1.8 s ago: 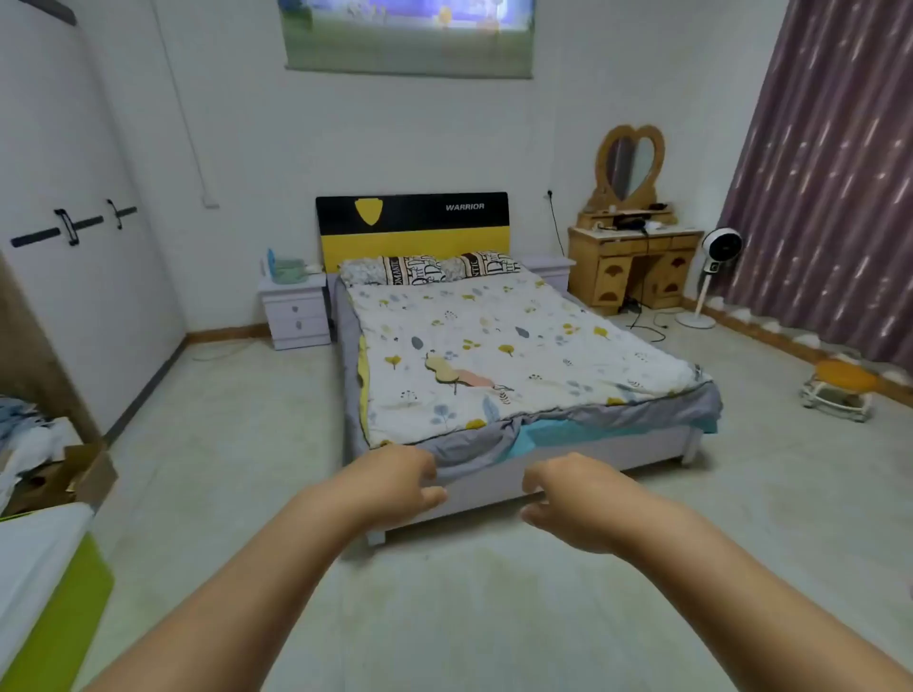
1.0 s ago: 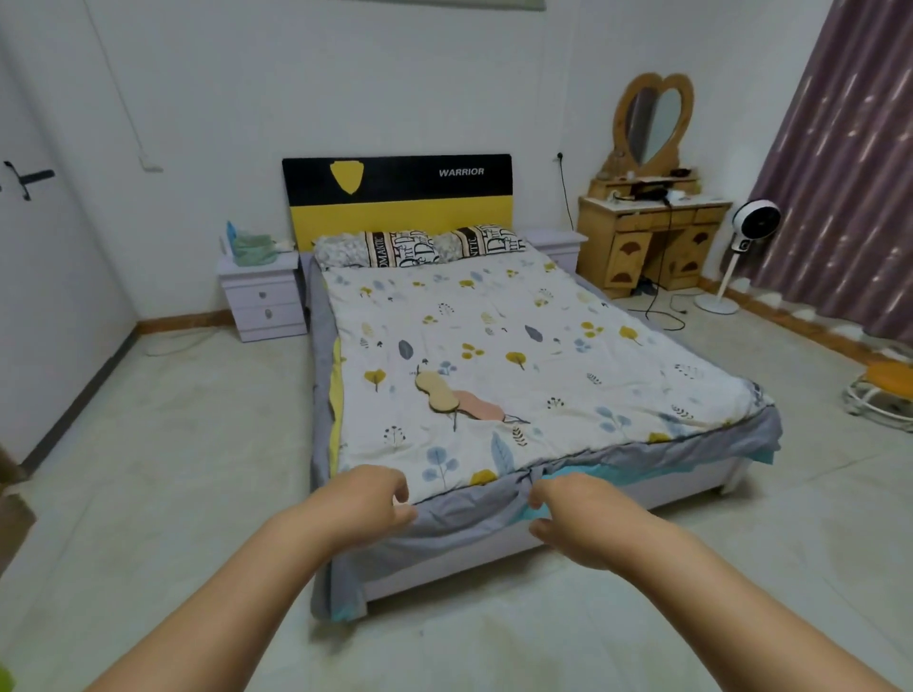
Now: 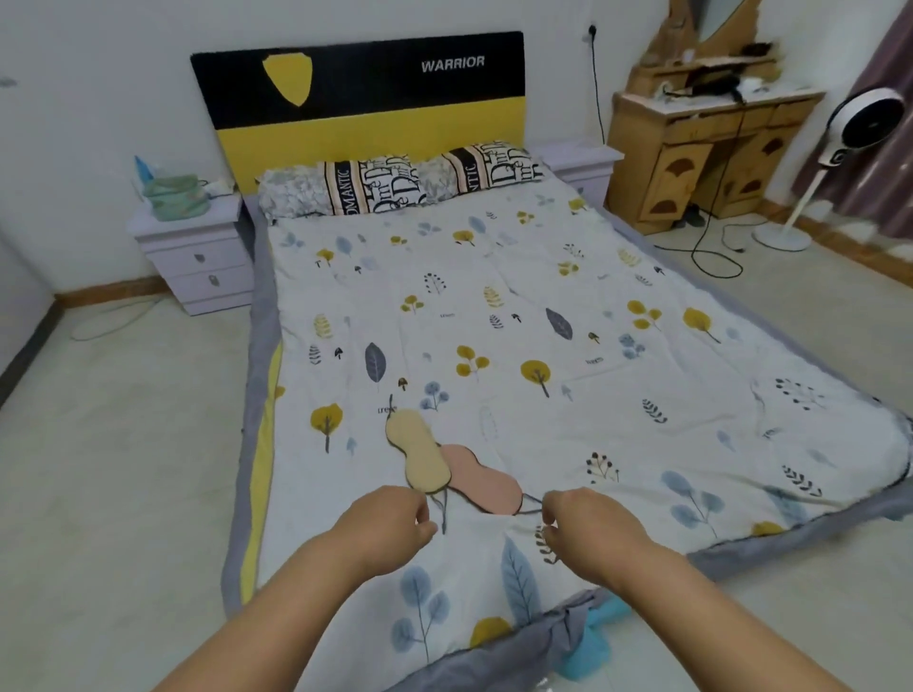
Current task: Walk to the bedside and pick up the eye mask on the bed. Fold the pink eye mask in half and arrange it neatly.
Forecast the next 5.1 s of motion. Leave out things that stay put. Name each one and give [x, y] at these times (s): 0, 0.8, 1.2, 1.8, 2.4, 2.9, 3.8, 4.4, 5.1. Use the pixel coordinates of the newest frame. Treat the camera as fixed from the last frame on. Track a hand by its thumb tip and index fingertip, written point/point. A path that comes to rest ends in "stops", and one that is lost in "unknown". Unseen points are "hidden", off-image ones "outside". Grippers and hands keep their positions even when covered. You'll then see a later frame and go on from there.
pink eye mask with grey back: [481, 481] [483, 479] [480, 494] [532, 452] [501, 444] [516, 436] [526, 442] [563, 422] [568, 420]
left hand: [433, 515]/[423, 519] [463, 454]/[465, 455] [459, 451]/[463, 448] [497, 439]/[494, 431] [495, 437]/[494, 430] [513, 435]/[514, 414] [516, 427]/[508, 432] [546, 415]/[541, 414] [442, 422]/[452, 419]
right hand: [552, 516]/[547, 513] [522, 472]/[517, 469] [514, 480]/[512, 480] [572, 443]/[576, 436] [514, 435]/[508, 426] [519, 437]/[524, 417] [535, 428]/[543, 433] [579, 412]/[585, 421] [473, 448]/[475, 452]

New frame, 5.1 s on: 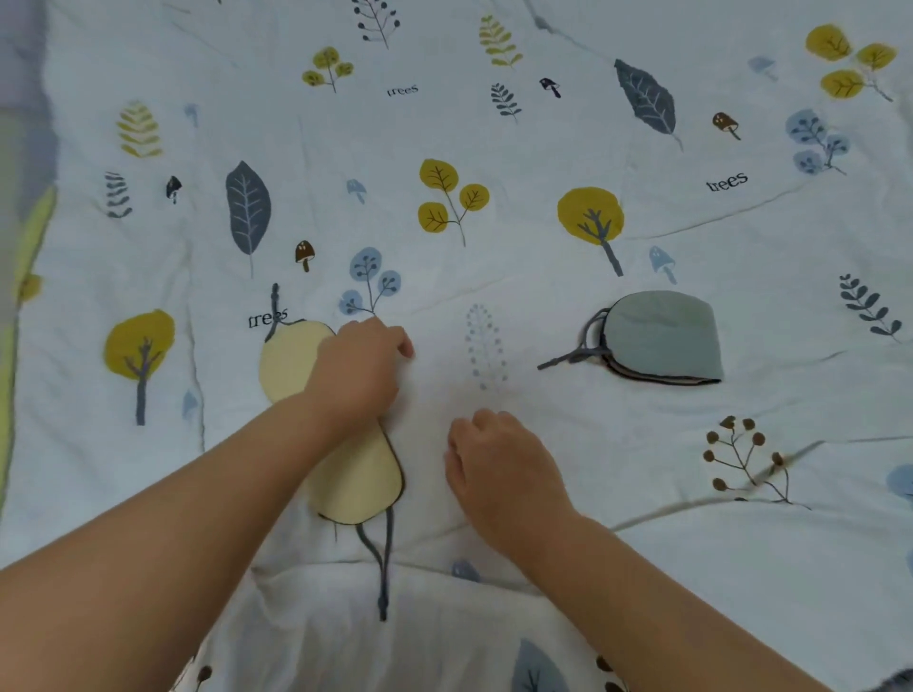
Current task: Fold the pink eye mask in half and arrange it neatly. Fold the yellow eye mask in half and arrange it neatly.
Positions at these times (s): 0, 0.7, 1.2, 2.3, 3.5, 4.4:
pink eye mask with grey back: [662, 338] [662, 338] [662, 338] [662, 338] [662, 338] [654, 388]
yellow eye mask with green back: [340, 435] [396, 405] [417, 406] [418, 414] [581, 360] [668, 335]
left hand: [380, 358]/[406, 342] [367, 371]/[341, 368] [369, 395]/[375, 377] [412, 405]/[426, 362] [552, 334]/[545, 329] [635, 309]/[605, 316]
right hand: [447, 436]/[454, 434] [496, 386]/[499, 386] [480, 391]/[493, 364] [458, 373]/[464, 330] [599, 334]/[617, 339] [668, 312]/[671, 328]

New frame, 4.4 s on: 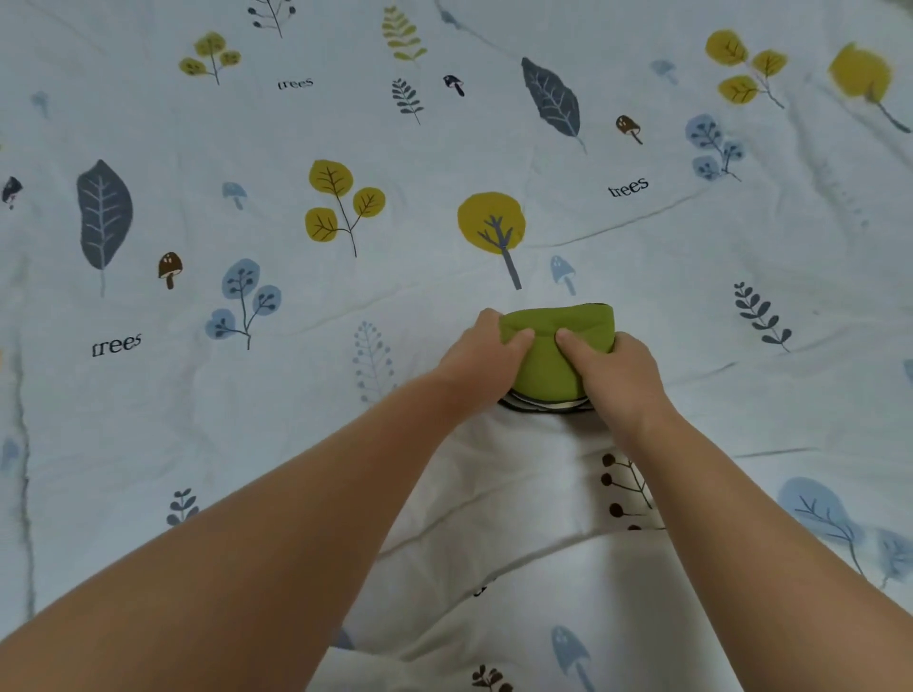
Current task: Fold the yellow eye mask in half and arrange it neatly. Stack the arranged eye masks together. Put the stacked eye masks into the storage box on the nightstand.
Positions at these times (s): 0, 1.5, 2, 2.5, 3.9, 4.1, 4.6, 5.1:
pink eye mask with grey back: [549, 410] hidden hidden hidden hidden hidden hidden outside

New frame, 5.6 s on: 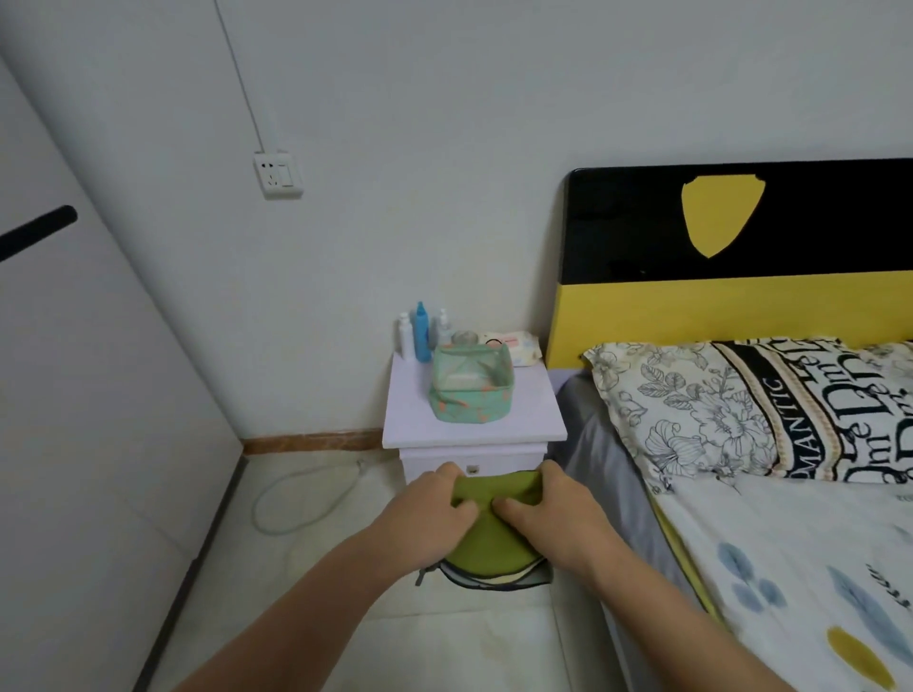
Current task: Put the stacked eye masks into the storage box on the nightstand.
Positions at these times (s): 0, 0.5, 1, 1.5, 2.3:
pink eye mask with grey back: [498, 584] [486, 409] [492, 359] [482, 360] hidden
yellow eye mask with green back: [491, 528] [484, 381] [487, 342] [479, 349] [472, 395]
left hand: [469, 495]/[468, 486] [467, 364]/[472, 363] [476, 327]/[476, 329] [469, 336]/[470, 338] [463, 385]/[461, 384]
right hand: [493, 492]/[519, 485] [490, 360]/[509, 360] [490, 324]/[502, 326] [482, 336]/[493, 336] [476, 386]/[484, 389]

